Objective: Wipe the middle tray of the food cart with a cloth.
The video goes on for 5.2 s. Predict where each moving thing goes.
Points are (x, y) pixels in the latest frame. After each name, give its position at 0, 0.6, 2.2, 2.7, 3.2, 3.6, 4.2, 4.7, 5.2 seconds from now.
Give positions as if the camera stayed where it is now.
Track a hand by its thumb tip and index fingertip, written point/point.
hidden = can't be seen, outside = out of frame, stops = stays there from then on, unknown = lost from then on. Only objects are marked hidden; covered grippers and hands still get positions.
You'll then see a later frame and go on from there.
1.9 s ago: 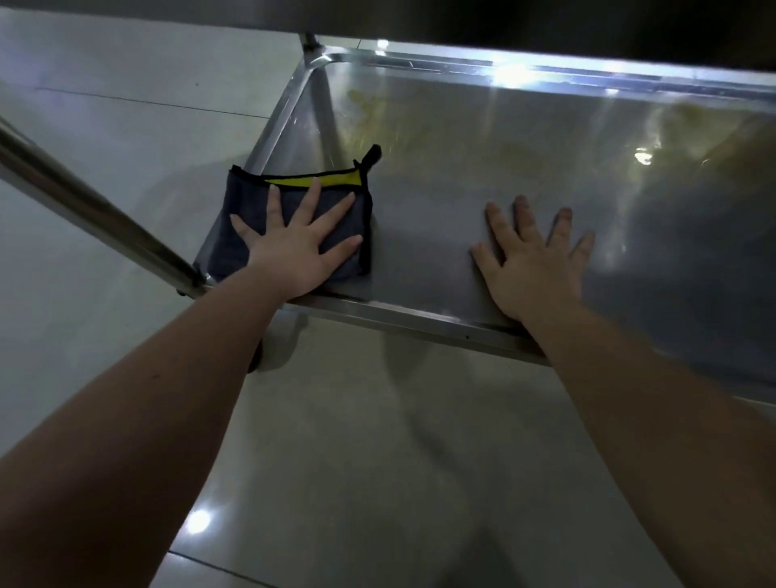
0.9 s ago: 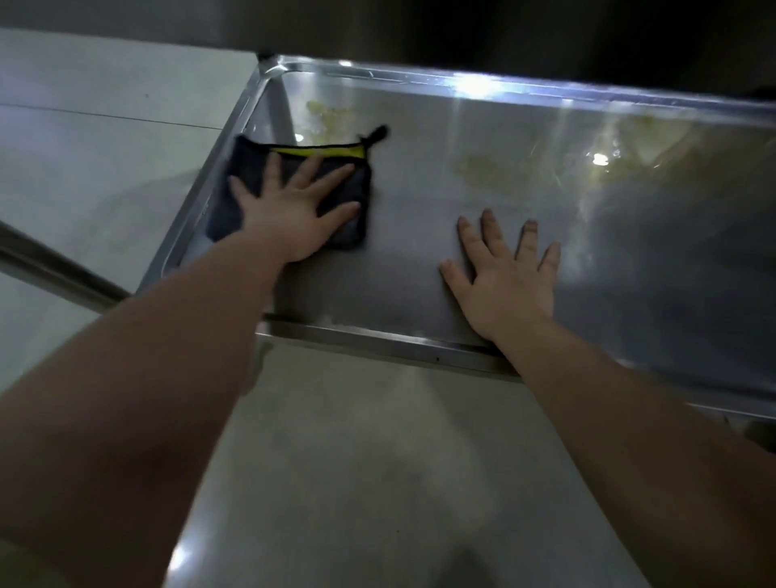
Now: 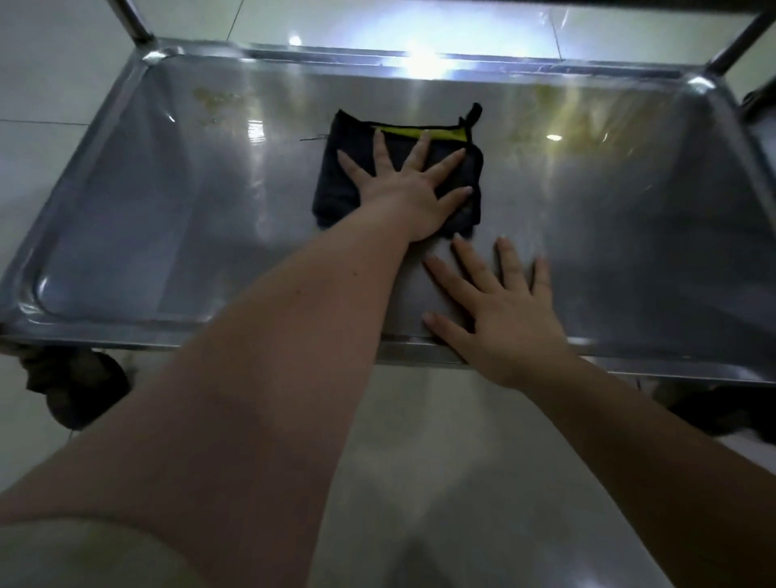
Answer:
dark gray and yellow cleaning cloth: (400, 177) (247, 170) (615, 189) (515, 166) (435, 279) (434, 284) (437, 283) (438, 280) (377, 410)
left hand: (471, 190)/(457, 150) (315, 175)/(299, 139) (703, 207)/(679, 164) (583, 189)/(569, 147) (501, 319)/(490, 261) (374, 337)/(368, 302) (352, 319)/(362, 304) (343, 310)/(348, 300) (145, 350)/(174, 336)

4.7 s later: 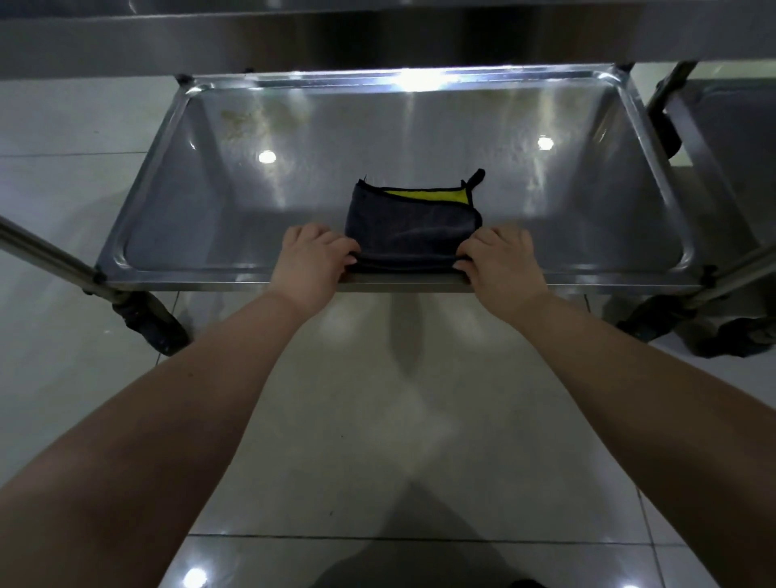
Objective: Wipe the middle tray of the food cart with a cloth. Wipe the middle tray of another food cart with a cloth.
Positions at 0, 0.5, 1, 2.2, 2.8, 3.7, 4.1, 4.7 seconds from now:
dark gray and yellow cleaning cloth: (411, 229) (363, 266) hidden hidden hidden hidden outside hidden
left hand: (347, 253)/(350, 249) (251, 231)/(257, 236) unknown
right hand: (460, 258)/(465, 256) (429, 243)/(418, 232) unknown

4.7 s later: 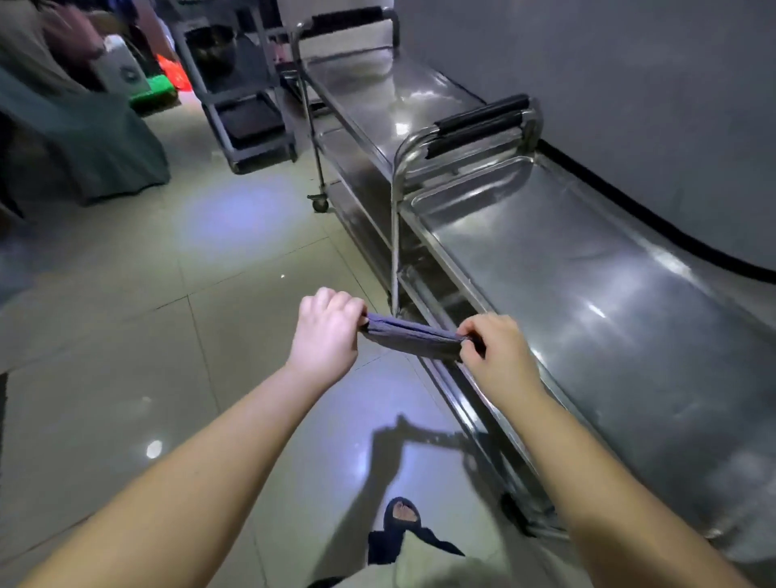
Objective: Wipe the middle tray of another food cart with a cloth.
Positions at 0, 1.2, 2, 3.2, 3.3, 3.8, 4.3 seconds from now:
dark gray and yellow cleaning cloth: (415, 337) (477, 389) (537, 425) (536, 402) (566, 442) (522, 393) (523, 393)
left hand: (340, 330)/(353, 323) (479, 346)/(483, 350) (511, 360)/(525, 350) (511, 356)/(526, 349) (511, 356)/(526, 349) (510, 357)/(525, 347) (468, 300)/(480, 293)
right hand: (471, 340)/(459, 337) (503, 418)/(508, 413) (529, 408)/(543, 395) (524, 382)/(541, 373) (559, 420)/(581, 415) (510, 369)/(528, 362) (514, 371)/(531, 365)

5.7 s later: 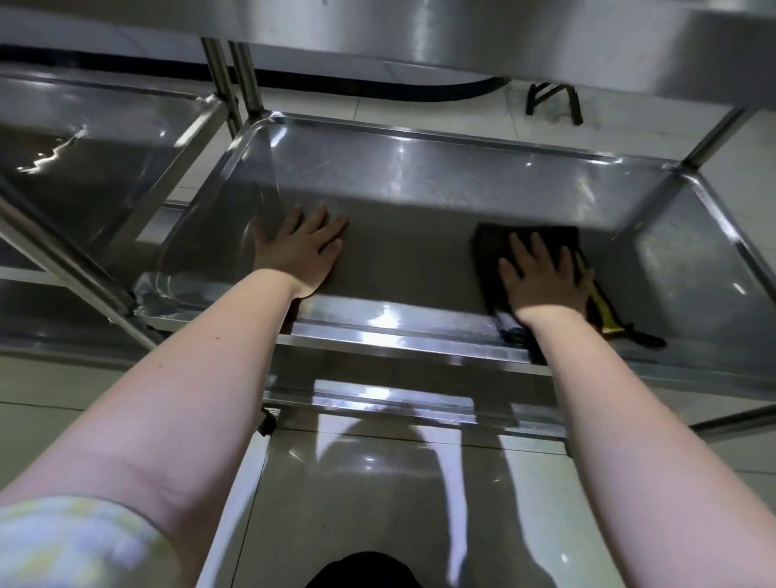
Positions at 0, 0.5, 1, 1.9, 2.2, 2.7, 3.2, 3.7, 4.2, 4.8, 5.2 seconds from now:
dark gray and yellow cleaning cloth: (541, 287) (387, 282) (382, 279) (244, 258) (348, 269) (237, 260) (227, 271) (439, 309) (440, 315) (459, 295) (616, 307)
left hand: (336, 238)/(342, 214) (338, 252)/(343, 213) (427, 275)/(411, 240) (299, 261)/(283, 224) (396, 271)/(383, 233) (299, 260)/(276, 223) (290, 275)/(265, 235) (497, 319)/(477, 274) (413, 261)/(413, 242) (418, 303)/(413, 277) (559, 278)/(551, 251)
right hand: (503, 263)/(515, 236) (343, 267)/(363, 237) (451, 276)/(446, 248) (450, 274)/(449, 243) (437, 278)/(447, 244) (438, 276)/(447, 244) (442, 275)/(448, 244) (489, 255)/(484, 243) (426, 318)/(428, 306) (496, 273)/(489, 253) (694, 293)/(724, 257)

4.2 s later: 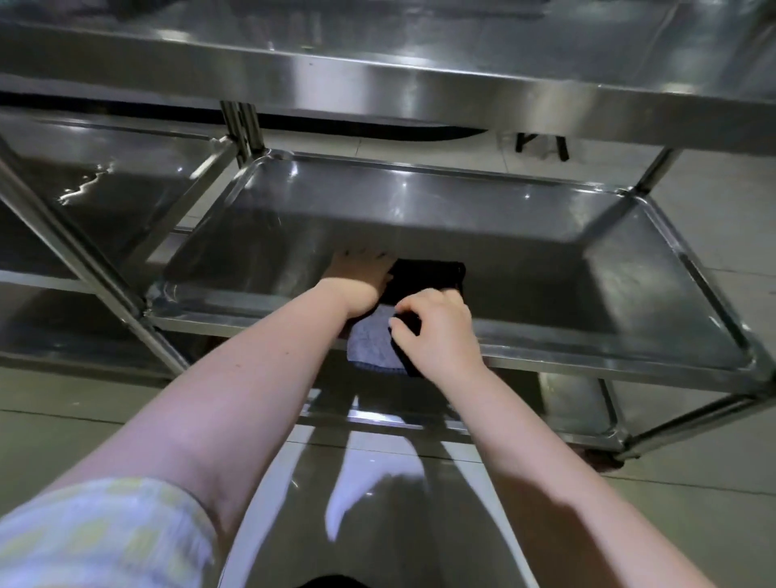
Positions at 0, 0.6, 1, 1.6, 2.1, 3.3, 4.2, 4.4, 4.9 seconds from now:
dark gray and yellow cleaning cloth: (406, 315) (421, 297) (532, 296) (505, 469) (536, 403) (563, 364) (525, 387) (505, 383) (492, 384)
left hand: (388, 273)/(390, 257) (387, 304)/(384, 283) (484, 273)/(480, 253) (476, 434)/(474, 433) (495, 406)/(506, 393) (456, 378)/(455, 353) (453, 375)/(456, 354) stops
right hand: (393, 317)/(397, 308) (448, 276)/(443, 260) (592, 283)/(608, 254) (534, 461)/(536, 459) (543, 439)/(536, 425) (534, 347)/(544, 331) (495, 369)/(508, 351) (476, 371)/(482, 350) (459, 371)/(471, 352)

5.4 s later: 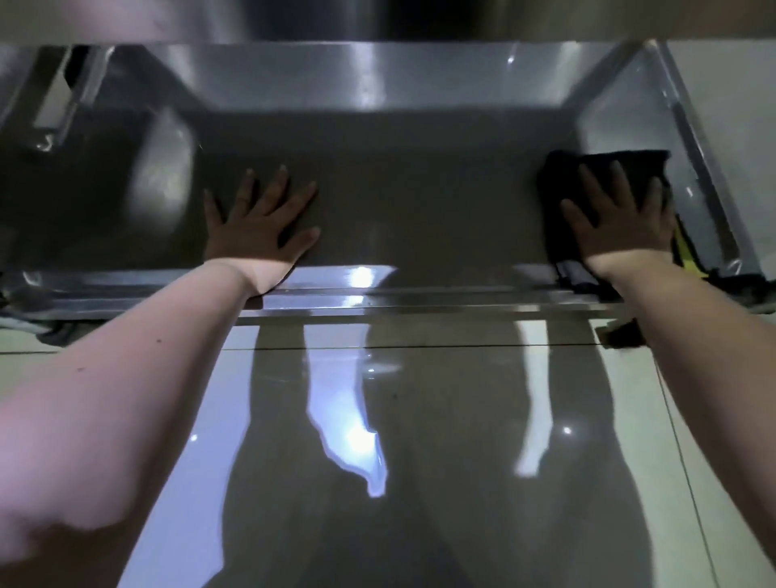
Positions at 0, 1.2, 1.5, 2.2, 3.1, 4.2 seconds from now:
dark gray and yellow cleaning cloth: (614, 222) (384, 175) (546, 228) (589, 249) (240, 263) (221, 199)
left hand: (315, 227)/(312, 183) (308, 223)/(301, 176) (323, 227)/(313, 179) (309, 237)/(310, 194) (264, 263)/(246, 211) (286, 194)/(267, 151)
right hand: (560, 209)/(580, 171) (342, 171)/(347, 137) (497, 207)/(524, 174) (536, 232)/(565, 196) (414, 261)/(426, 218) (385, 243)/(394, 200)

